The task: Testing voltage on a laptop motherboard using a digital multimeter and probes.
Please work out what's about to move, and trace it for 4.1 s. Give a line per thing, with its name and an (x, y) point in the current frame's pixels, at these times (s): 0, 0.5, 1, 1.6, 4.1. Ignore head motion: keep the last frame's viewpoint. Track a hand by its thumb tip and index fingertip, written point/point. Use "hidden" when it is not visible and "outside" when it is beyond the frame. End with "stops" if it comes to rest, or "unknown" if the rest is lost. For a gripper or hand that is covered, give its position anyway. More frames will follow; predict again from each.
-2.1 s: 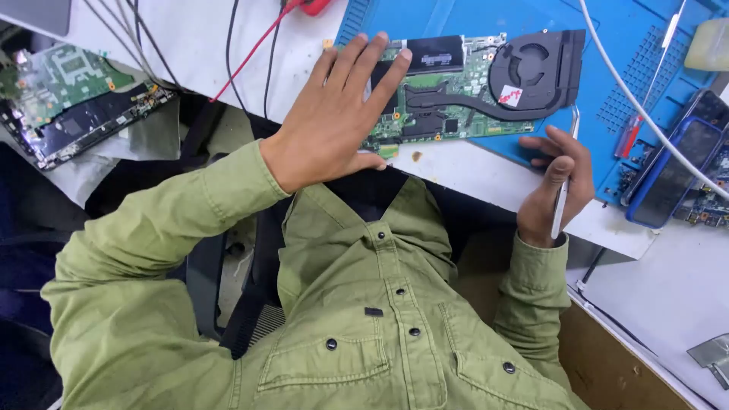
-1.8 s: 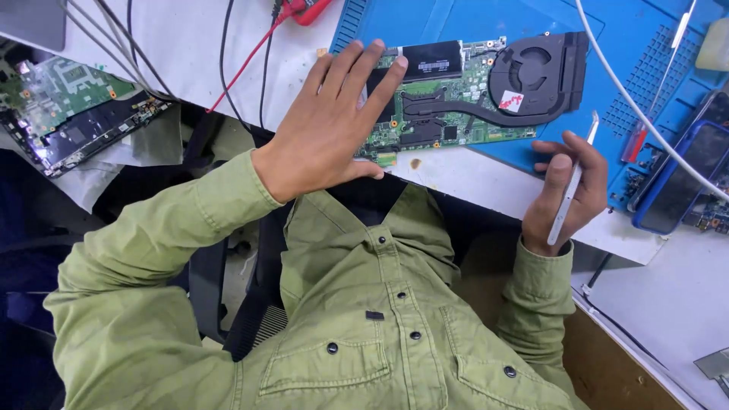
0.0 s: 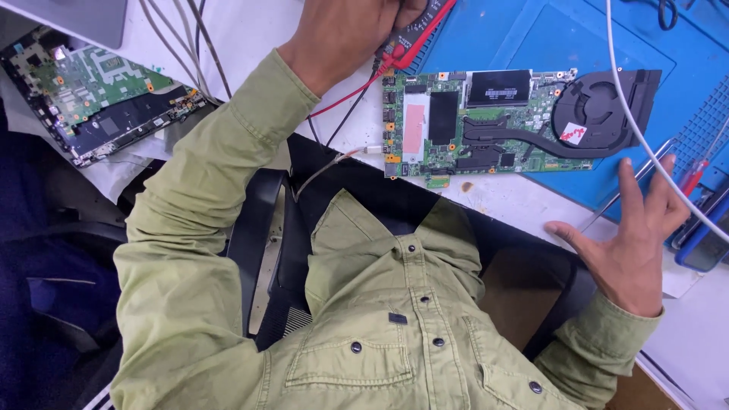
right hand: (550, 228)/(621, 161) (558, 217)/(638, 157) (579, 212)/(655, 168) (426, 255)/(422, 228) (279, 292)/(297, 269)

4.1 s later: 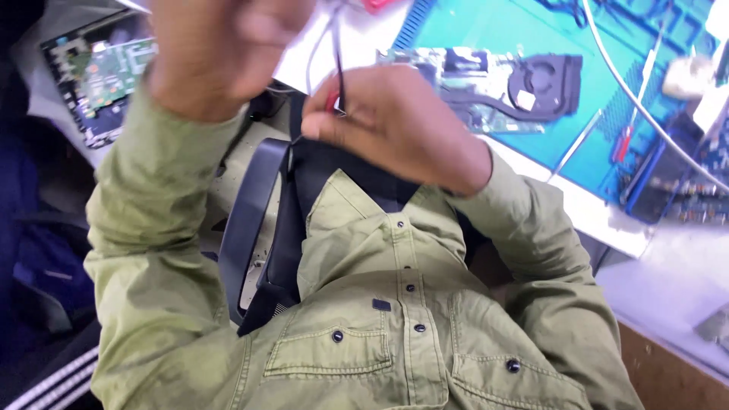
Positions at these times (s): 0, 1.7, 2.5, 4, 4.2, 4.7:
red test probe: (331, 100) (342, 71) (345, 33) (349, 22) (350, 20) (374, 22)
black test probe: hidden hidden (534, 140) (556, 129) (555, 129) (552, 118)
green laptop motherboard with fan: (484, 89) (484, 89) (469, 76) (469, 65) stops
right hand: (303, 131)/(316, 129) (630, 199)/(608, 185) (543, 135)/(545, 138) (559, 121)/(560, 128) (558, 121)/(560, 127) (534, 107)/(540, 104)

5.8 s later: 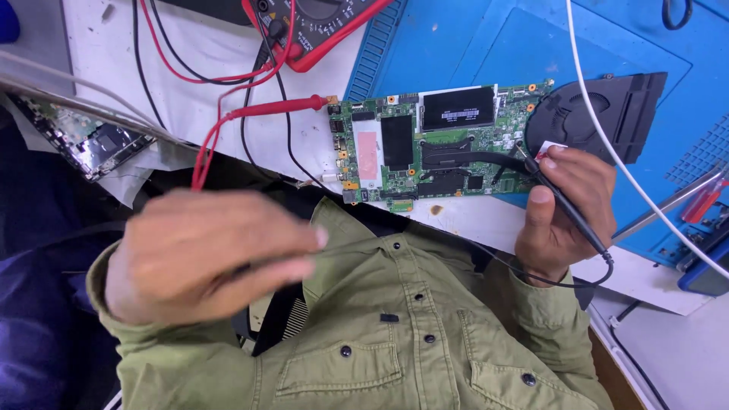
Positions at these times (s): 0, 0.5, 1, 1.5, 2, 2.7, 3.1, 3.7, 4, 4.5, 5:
red digital multimeter: (317, 14) (346, 34) (341, 31) (340, 34) (346, 30) (358, 66) stops
red test probe: (279, 107) (279, 107) (279, 107) (279, 107) (279, 107) (321, 152) (324, 147) (307, 150) (322, 147) (328, 146) (311, 146)
black test probe: (563, 203) (566, 211) (567, 208) (568, 206) (603, 216) (619, 240) (636, 241) (635, 233) (639, 232) (625, 237) (641, 233)
left hand: (314, 278)/(319, 249) (364, 83)/outside (330, 46)/(338, 30) (350, 40)/outside (306, 37)/(333, 4) (330, 147)/(314, 129) (337, 166)/(299, 158) (320, 153)/(288, 137) (331, 150)/(305, 138) (336, 134)/(312, 131) (321, 136)/(294, 134)
right hand: (543, 189)/(543, 166) (538, 195)/(538, 174) (543, 190)/(544, 171) (543, 189)/(544, 170) (579, 200)/(582, 182) (589, 211)/(579, 205) (612, 214)/(597, 208) (604, 203)/(595, 205) (612, 204)/(598, 202) (589, 209)/(585, 205) (607, 207)/(597, 203)

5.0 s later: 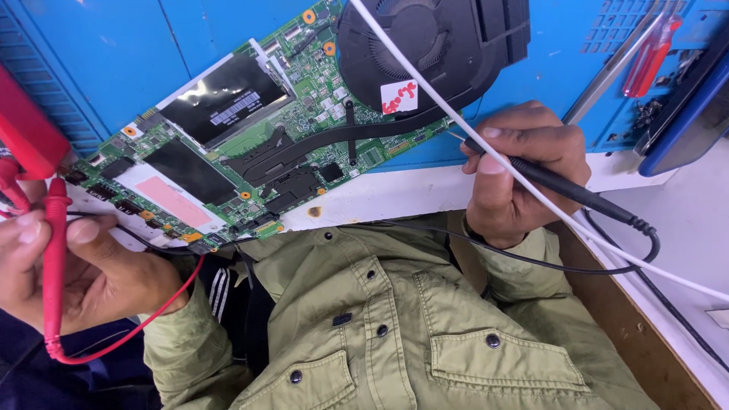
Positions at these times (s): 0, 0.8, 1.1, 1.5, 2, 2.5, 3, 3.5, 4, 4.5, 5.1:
red test probe: (54, 257) (55, 259) (55, 257) (54, 258) (54, 258) (55, 257) (53, 260) (64, 275) (58, 277) (57, 268) (58, 263)
black test probe: (549, 179) (558, 172) (568, 177) (554, 173) (551, 172) (549, 170) (544, 171) (529, 162) (519, 160) (555, 177) (556, 176)
left hand: (71, 227)/(38, 237) (76, 226)/(37, 238) (83, 226)/(39, 239) (82, 228)/(39, 237) (84, 228)/(39, 235) (86, 227)/(40, 236) (85, 229)/(34, 236) (74, 234)/(40, 241) (70, 236)/(43, 242) (85, 224)/(42, 236) (91, 221)/(43, 237)
right hand: (495, 159)/(489, 143) (502, 146)/(501, 135) (518, 144)/(514, 134) (496, 147)/(498, 137) (496, 145)/(500, 137) (492, 148)/(493, 133) (490, 146)/(490, 131) (487, 146)/(503, 132) (479, 151)/(486, 138) (505, 152)/(499, 145) (500, 145)/(498, 137)

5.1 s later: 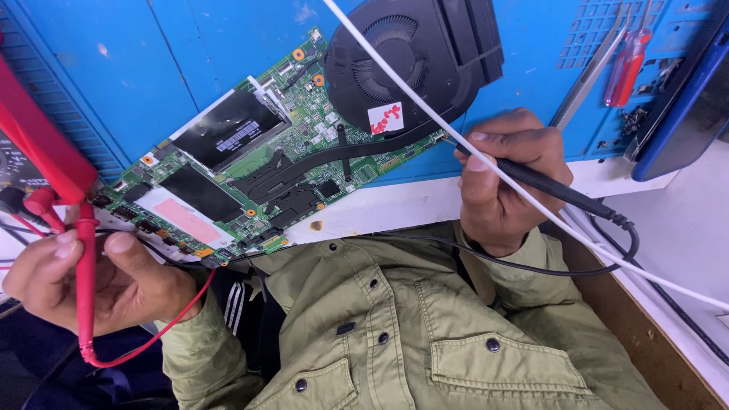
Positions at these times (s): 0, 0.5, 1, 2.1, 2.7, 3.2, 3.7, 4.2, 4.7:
red test probe: (85, 273) (85, 273) (82, 274) (83, 277) (84, 278) (83, 282) (82, 284) (86, 284) (87, 289)
black test probe: (535, 180) (536, 184) (531, 183) (532, 190) (530, 184) (525, 185) (523, 180) (520, 178) (548, 195)
left hand: (114, 235)/(73, 251) (112, 238)/(67, 251) (109, 239)/(72, 252) (108, 233)/(65, 249) (111, 238)/(68, 249) (105, 241)/(71, 254) (101, 244)/(75, 255) (101, 244)/(75, 255) (111, 244)/(70, 258)
right hand: (480, 154)/(481, 146) (474, 159)/(477, 147) (471, 158)/(476, 145) (476, 167)/(483, 158) (473, 162)/(476, 159) (472, 162)/(480, 152) (473, 159)/(482, 146) (474, 162)/(480, 145) (493, 169)/(495, 163)

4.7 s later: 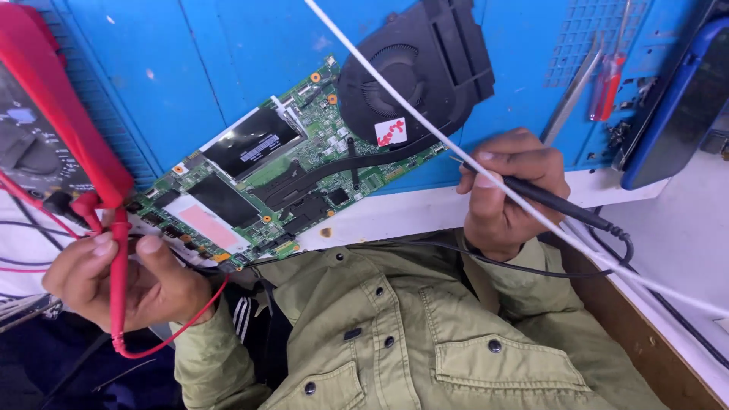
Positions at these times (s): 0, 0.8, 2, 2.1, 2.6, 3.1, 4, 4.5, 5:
black test probe: (538, 195) (530, 185) (524, 183) stops
right hand: (487, 172)/(489, 167) (478, 159)/(480, 157) (472, 167)/(483, 152) (473, 170)/(484, 151) (470, 173)/(482, 151) (473, 166)/(478, 157) stops

